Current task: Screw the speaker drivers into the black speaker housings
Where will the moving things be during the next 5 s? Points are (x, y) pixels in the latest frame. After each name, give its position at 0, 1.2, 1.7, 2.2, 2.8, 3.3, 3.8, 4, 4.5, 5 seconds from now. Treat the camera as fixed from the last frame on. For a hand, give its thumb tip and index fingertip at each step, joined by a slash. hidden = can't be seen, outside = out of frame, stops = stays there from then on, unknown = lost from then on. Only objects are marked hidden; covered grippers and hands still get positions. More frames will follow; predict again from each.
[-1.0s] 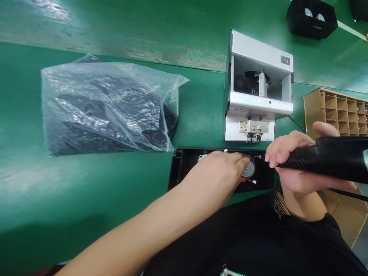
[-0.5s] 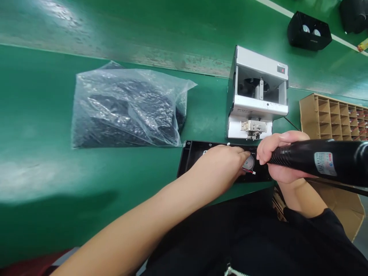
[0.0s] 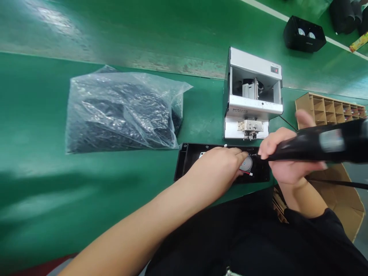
black electric screwdriver: (319, 145) (311, 176) (298, 183) (299, 199) (302, 222) (307, 138) (293, 114) (291, 113) (276, 152) (257, 140)
left hand: (238, 170)/(246, 160) (240, 172)/(245, 161) (242, 169)/(244, 162) (235, 168)/(241, 169) (237, 169)/(242, 165) (238, 183)/(233, 185) (236, 182)/(238, 176) (236, 183)/(237, 181) (238, 184)/(235, 183) (237, 185)/(234, 186)
right hand: (344, 186)/(297, 116) outside/(348, 146) (279, 201)/(316, 159) unknown

